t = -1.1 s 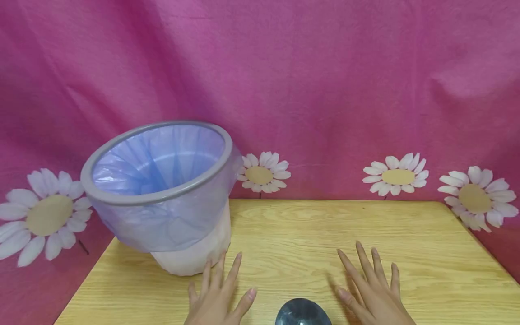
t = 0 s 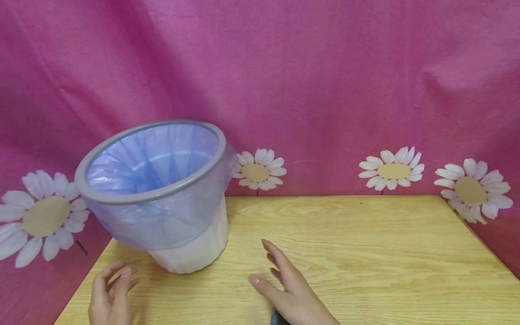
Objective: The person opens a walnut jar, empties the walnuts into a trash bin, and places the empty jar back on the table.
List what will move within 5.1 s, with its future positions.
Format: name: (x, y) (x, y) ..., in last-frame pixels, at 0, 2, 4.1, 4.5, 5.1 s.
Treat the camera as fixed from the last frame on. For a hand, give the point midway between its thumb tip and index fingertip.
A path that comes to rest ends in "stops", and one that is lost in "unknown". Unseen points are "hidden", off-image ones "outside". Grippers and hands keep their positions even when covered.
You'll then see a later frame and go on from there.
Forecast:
white trash bin with blue liner: (161, 193) (159, 194) (177, 191) (196, 187) (220, 185)
right hand: (259, 250) (207, 237) (219, 231) (234, 225) (257, 222)

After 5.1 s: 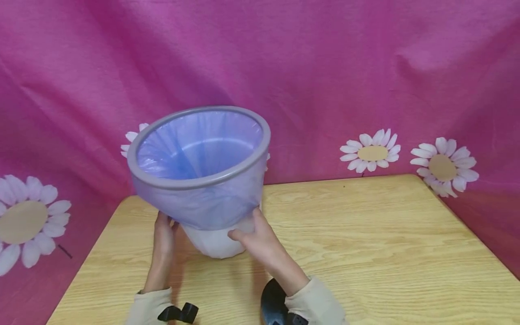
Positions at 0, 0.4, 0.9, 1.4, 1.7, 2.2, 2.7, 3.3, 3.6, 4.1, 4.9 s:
white trash bin with blue liner: (203, 179) (218, 176) (237, 174) (255, 173) (266, 172) (278, 172) stops
left hand: (181, 196) (191, 195) (210, 195) (225, 203) (232, 201) (239, 201) (241, 202) (235, 200) (233, 203) (236, 216) (264, 293)
right hand: (242, 213) (255, 209) (273, 205) (290, 202) (299, 201) (310, 199) (314, 198) (317, 197) (326, 199) (333, 211) (295, 260)

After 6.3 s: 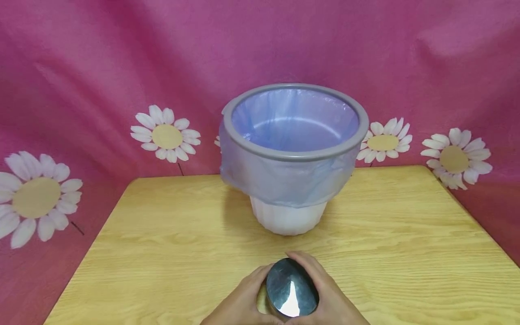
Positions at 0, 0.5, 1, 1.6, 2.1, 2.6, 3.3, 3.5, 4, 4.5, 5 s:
clear walnut jar with black lid: (291, 289) (290, 289) (290, 289) (290, 288) (294, 288) (293, 287) (294, 286) (294, 284) (296, 268) (298, 262) (296, 256)
left hand: (288, 283) (290, 282) (291, 281) (291, 281) (287, 281) (288, 272) (298, 276) (299, 272) (304, 260) (303, 253) (299, 248)
right hand: (288, 279) (286, 278) (285, 277) (286, 276) (295, 276) (301, 279) (296, 278) (298, 275) (301, 263) (300, 259) (297, 255)

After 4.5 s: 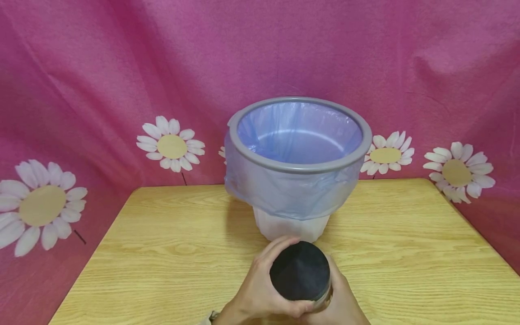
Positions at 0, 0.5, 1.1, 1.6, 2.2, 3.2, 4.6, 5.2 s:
clear walnut jar with black lid: (301, 274) (300, 268) (304, 265) (301, 262) (306, 261) (294, 269) stops
right hand: (304, 271) (301, 266) (306, 262) (306, 256) (303, 255) (287, 261) stops

